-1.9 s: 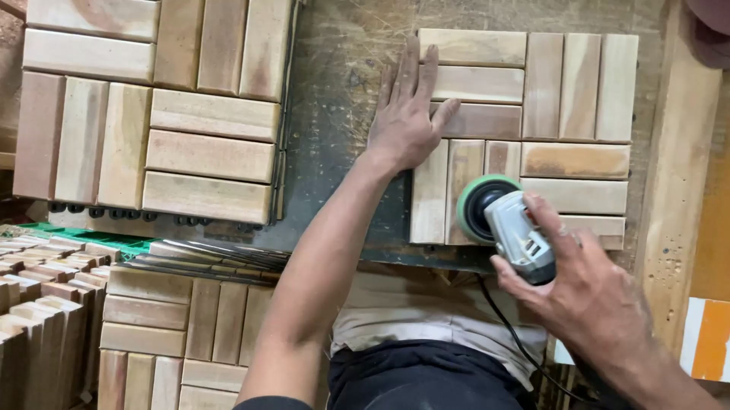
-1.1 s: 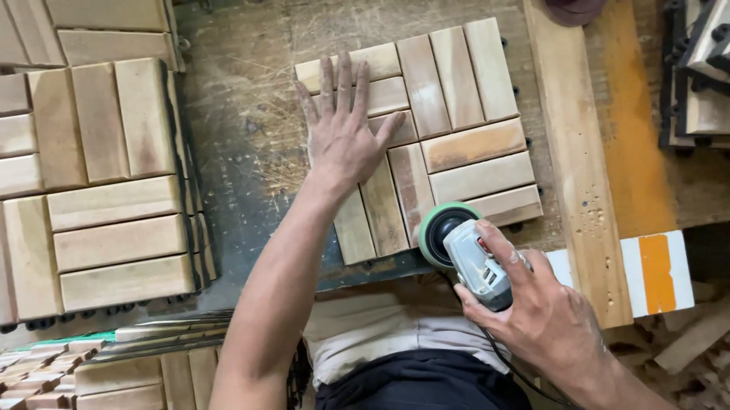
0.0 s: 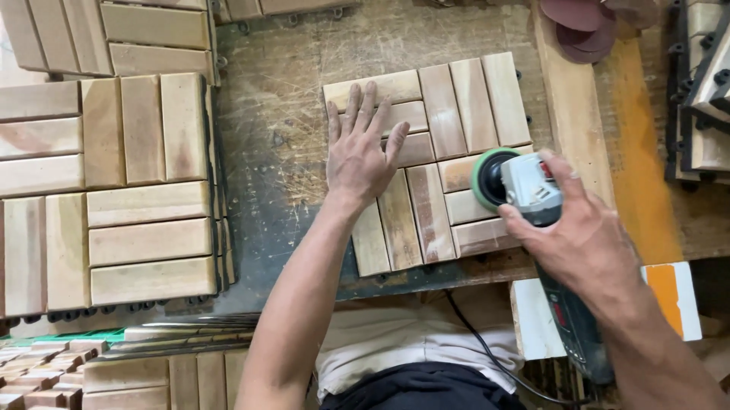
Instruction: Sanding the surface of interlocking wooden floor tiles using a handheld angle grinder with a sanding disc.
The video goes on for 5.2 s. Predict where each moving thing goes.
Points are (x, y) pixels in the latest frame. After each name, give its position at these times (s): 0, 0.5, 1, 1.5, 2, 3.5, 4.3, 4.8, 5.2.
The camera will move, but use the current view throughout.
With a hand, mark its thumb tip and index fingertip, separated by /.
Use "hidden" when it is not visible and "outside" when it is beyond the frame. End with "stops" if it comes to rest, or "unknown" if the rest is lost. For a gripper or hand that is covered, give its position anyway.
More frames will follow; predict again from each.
angle grinder with green sanding disc: (545, 236) (494, 269) (491, 258) (481, 221) (490, 211) (567, 213) (574, 176) (565, 168) (559, 152)
left hand: (407, 128)/(390, 96) (410, 130)/(391, 97) (396, 126)/(380, 88) (395, 126)/(375, 85) (395, 126)/(375, 86) (402, 128)/(382, 92) (403, 127)/(387, 103) stops
right hand: (504, 211)/(542, 156) (457, 273)/(486, 194) (452, 254)/(478, 176) (437, 202)/(468, 143) (448, 185)/(485, 123) (531, 173)/(579, 128) (643, 115)/(562, 113) (594, 95)/(551, 134) (508, 102)/(588, 91)

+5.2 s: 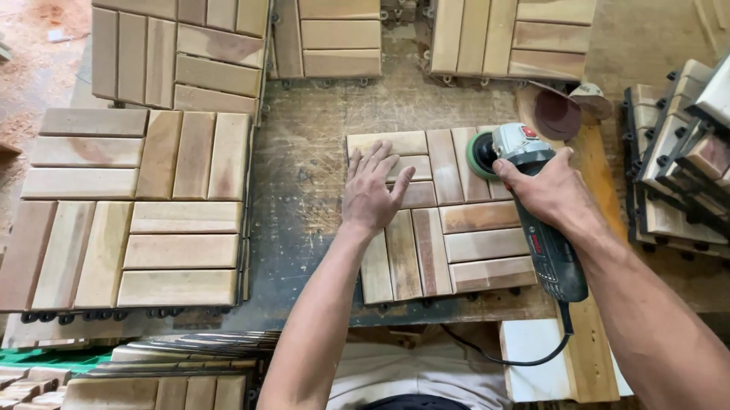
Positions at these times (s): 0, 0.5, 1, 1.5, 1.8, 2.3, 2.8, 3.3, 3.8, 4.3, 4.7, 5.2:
angle grinder with green sanding disc: (538, 203) (494, 172) (439, 170) (400, 169) (402, 167) (434, 161) (491, 162) (529, 173) (542, 191) (562, 229) (560, 245) (519, 203)
left hand: (411, 171)/(399, 157) (404, 162)/(380, 144) (385, 189)/(351, 163) (379, 200)/(346, 174) (380, 201)/(352, 173) (381, 200)/(357, 172) stops
right hand: (499, 160)/(559, 159) (454, 138)/(524, 121) (397, 144)/(455, 129) (354, 149)/(414, 123) (357, 148)/(416, 121) (392, 139)/(454, 114) (451, 133)/(516, 112) (497, 139)/(561, 124) (508, 156)/(582, 139) (524, 197)/(581, 193) (521, 217)/(575, 210) (479, 177)/(540, 159)

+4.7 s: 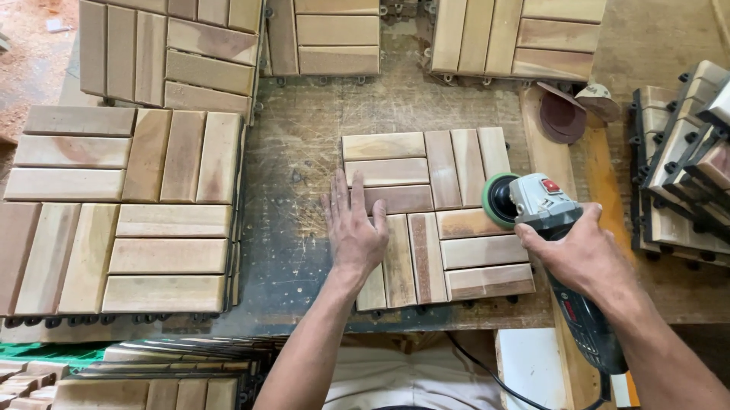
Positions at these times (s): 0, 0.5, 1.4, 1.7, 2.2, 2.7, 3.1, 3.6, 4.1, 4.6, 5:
angle grinder with green sanding disc: (561, 256) (519, 211) (485, 184) (459, 178) (406, 175) (430, 174) (504, 177) (530, 195) (451, 183) (474, 185) (532, 191)
left hand: (381, 204)/(358, 172) (382, 204)/(357, 171) (382, 203)/(357, 172) (380, 205)/(344, 173) (368, 203)/(322, 177) (370, 206)/(333, 178) (372, 206)/(340, 177) stops
right hand: (521, 226)/(578, 219) (478, 183)/(543, 165) (450, 157)/(506, 136) (419, 158)/(477, 136) (365, 162)/(424, 129) (387, 156)/(448, 126) (462, 147)/(532, 130) (488, 162)/(567, 142) (415, 167)/(475, 140) (435, 162)/(501, 132) (494, 164)/(573, 140)

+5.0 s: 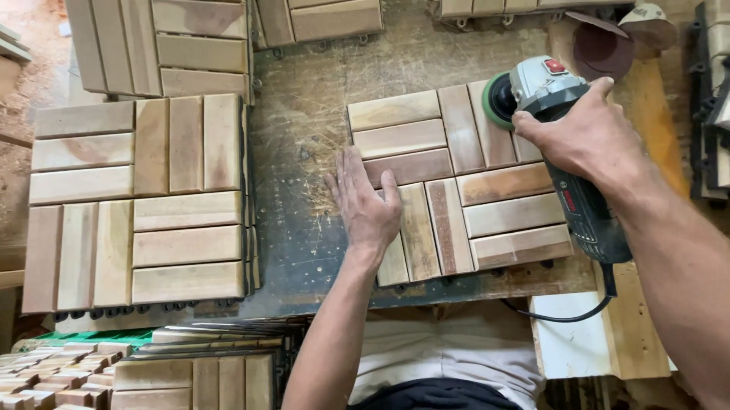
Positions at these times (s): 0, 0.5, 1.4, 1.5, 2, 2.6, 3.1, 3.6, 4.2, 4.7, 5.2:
angle grinder with green sanding disc: (567, 142) (600, 213) (458, 168) (453, 156) (410, 143) (455, 156) (565, 161) (584, 198) (446, 199) (422, 195) (577, 185)
left hand: (389, 175)/(351, 148) (390, 174)/(351, 146) (370, 168)/(343, 146) (365, 169)/(339, 145) (349, 171)/(321, 148) (353, 174)/(326, 148) (354, 175)/(333, 147) (363, 172)/(342, 147) (346, 181)/(328, 153) (332, 198)/(305, 165) (417, 171)/(375, 132)
right hand: (519, 115)/(618, 75) (551, 181)/(633, 165) (408, 152)/(482, 99) (402, 143)/(475, 96) (364, 135)/(425, 87) (407, 145)/(471, 101) (519, 136)/(611, 100) (531, 160)/(618, 157) (394, 182)/(460, 150) (368, 179)/(438, 146) (530, 142)/(609, 142)

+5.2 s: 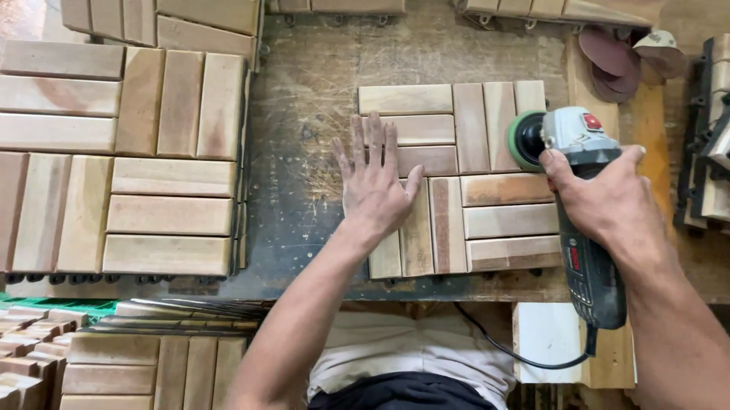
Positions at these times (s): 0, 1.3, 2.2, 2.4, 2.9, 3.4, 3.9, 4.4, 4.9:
angle grinder with green sanding disc: (586, 199) (520, 233) (470, 221) (466, 207) (475, 280) (457, 267) (453, 220) (460, 309) (463, 300)
left hand: (424, 167)/(389, 119) (411, 87)/(404, 84) (399, 82)/(403, 81) (392, 79)/(402, 78) (393, 81)/(403, 77) (380, 70)/(397, 75) (381, 72)/(395, 73) stops
right hand: (548, 151)/(622, 161) (477, 221)/(544, 202) (420, 216)/(493, 188) (419, 202)/(482, 176) (432, 290)/(492, 245) (413, 272)/(470, 226) (404, 216)/(471, 185) (420, 322)/(473, 261) (419, 309)/(473, 258)

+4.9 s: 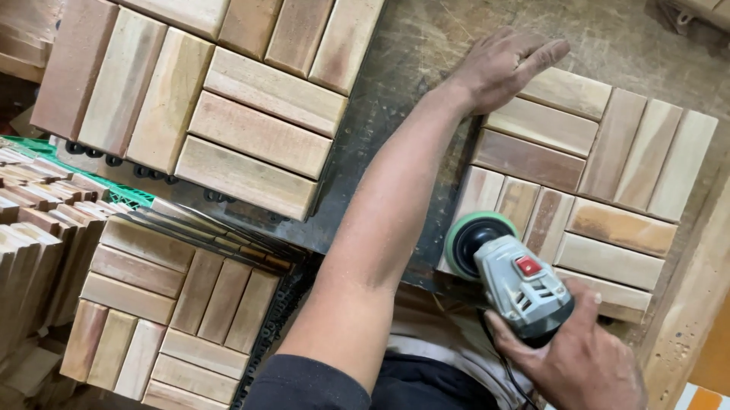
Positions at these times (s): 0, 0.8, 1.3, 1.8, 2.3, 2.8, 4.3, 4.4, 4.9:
angle grinder with green sanding disc: (543, 330) (637, 241) (642, 352) (700, 317) (693, 383) (667, 391) (655, 380) (668, 382) (684, 399)
left hand: (562, 49)/(560, 54) (560, 18)/(562, 45) (573, 35)/(558, 37) (584, 42)/(569, 46) (564, 74)/(563, 58) (583, 88)/(564, 67) (584, 87)/(565, 67) (584, 88)/(566, 67) (585, 88)/(570, 61)
right hand: (490, 323)/(565, 289) (598, 204)/(673, 207) (598, 325)/(678, 322) (669, 269)/outside (673, 334)/outside (650, 347)/(714, 368) (627, 354)/(710, 321) (650, 352)/(727, 326) (667, 365)/outside

